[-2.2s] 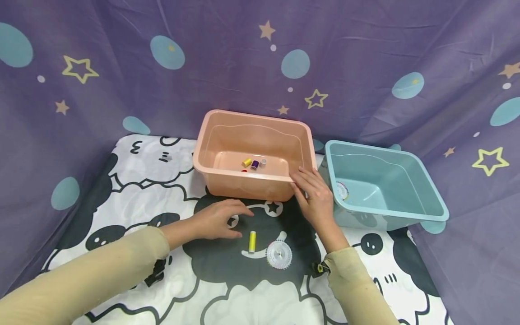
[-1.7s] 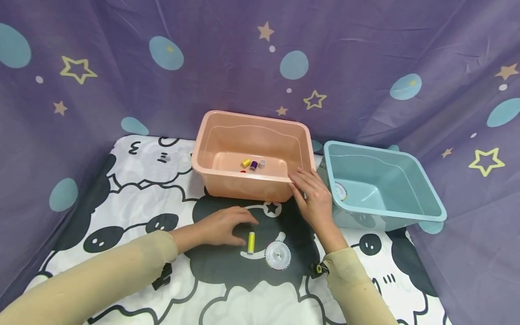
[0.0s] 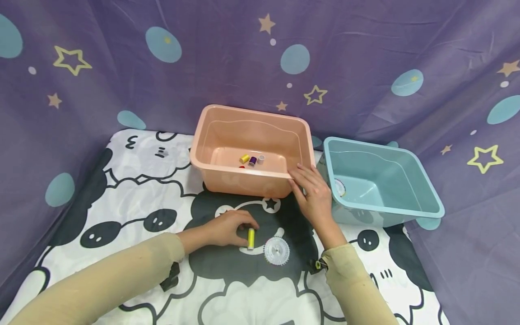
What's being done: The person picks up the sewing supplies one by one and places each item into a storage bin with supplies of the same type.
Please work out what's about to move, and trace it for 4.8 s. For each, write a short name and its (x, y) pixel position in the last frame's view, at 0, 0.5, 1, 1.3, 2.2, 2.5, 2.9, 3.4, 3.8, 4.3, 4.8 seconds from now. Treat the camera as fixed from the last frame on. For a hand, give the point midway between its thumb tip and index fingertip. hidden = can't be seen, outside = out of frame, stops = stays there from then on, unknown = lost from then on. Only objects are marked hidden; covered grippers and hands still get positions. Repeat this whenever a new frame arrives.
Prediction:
long yellow thread spool: (251, 238) (247, 240) (247, 239) (248, 239) (244, 243) (244, 243) (245, 243) (244, 241) (241, 230) (241, 213) (244, 191)
left hand: (247, 237) (241, 238) (243, 235) (246, 236) (236, 242) (241, 240) (242, 244) (239, 242) (235, 232) (234, 215) (236, 193)

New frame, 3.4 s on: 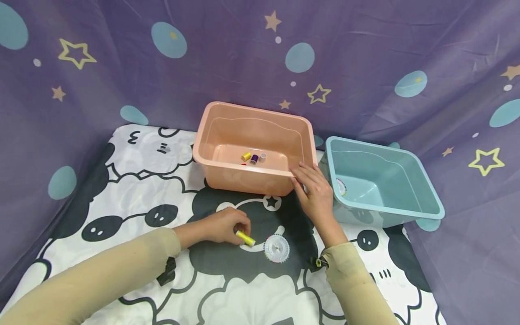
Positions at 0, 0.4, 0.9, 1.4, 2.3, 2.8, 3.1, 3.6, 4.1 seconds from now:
long yellow thread spool: (245, 238) (242, 228) (243, 210) (247, 188) (248, 143) (251, 141) (256, 141) (257, 140) (282, 167)
left hand: (240, 239) (236, 229) (236, 212) (238, 190) (239, 145) (243, 143) (249, 143) stops

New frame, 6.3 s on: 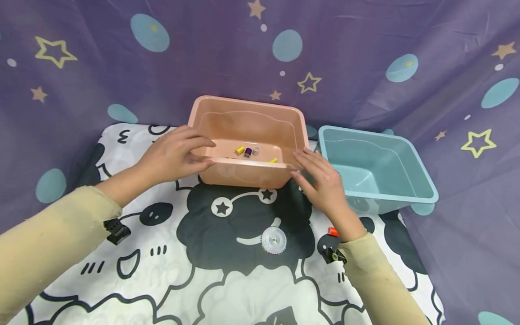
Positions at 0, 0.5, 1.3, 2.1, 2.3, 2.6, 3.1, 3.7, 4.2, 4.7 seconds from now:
right hand: (288, 164) (301, 168) (314, 182) (324, 204) (327, 212) (332, 222) (332, 229) (334, 228) (332, 229) (330, 230)

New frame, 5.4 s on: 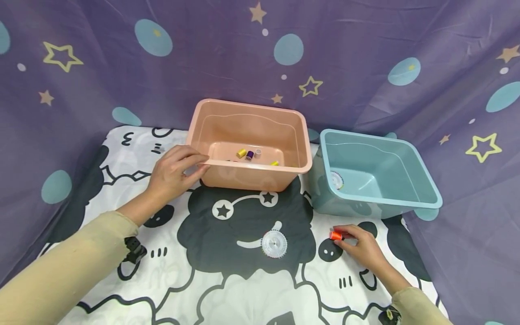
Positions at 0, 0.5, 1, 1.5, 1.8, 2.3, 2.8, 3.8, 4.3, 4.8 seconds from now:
orange-red thread spool: (336, 236) (336, 235) (326, 232) (310, 229) (301, 226) (289, 218) (280, 199) (272, 143) (267, 131) (264, 128)
right hand: (329, 235) (328, 236) (320, 232) (304, 228) (295, 226) (284, 217) (275, 198) (266, 143) (260, 131) (258, 129)

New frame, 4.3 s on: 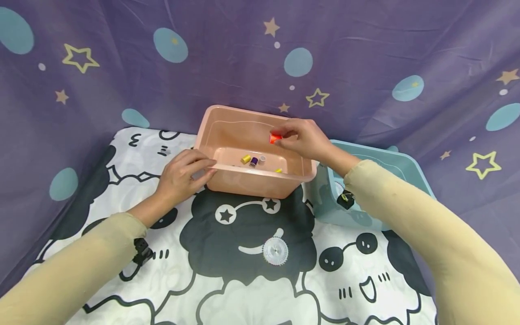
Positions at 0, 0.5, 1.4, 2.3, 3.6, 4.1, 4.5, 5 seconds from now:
orange-red thread spool: (275, 138) (273, 135) (269, 133) (261, 138) (274, 165) stops
left hand: (209, 167) (210, 167) (209, 167) (210, 167) (210, 167) (211, 164) (215, 165) (225, 171)
right hand: (268, 138) (265, 136) (262, 134) (255, 139) (271, 139) (301, 140) (328, 152) (354, 166)

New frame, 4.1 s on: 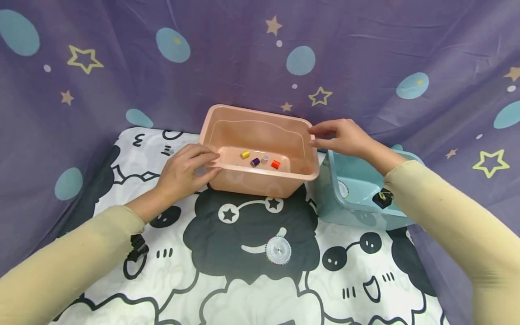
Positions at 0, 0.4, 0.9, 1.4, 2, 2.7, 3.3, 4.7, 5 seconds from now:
left hand: (213, 163) (217, 165) (227, 171) (240, 187) (249, 200) (258, 216) (258, 222) (272, 238) (274, 236)
right hand: (304, 140) (331, 151) (358, 165) (380, 178) (404, 189) (418, 203) (413, 211) stops

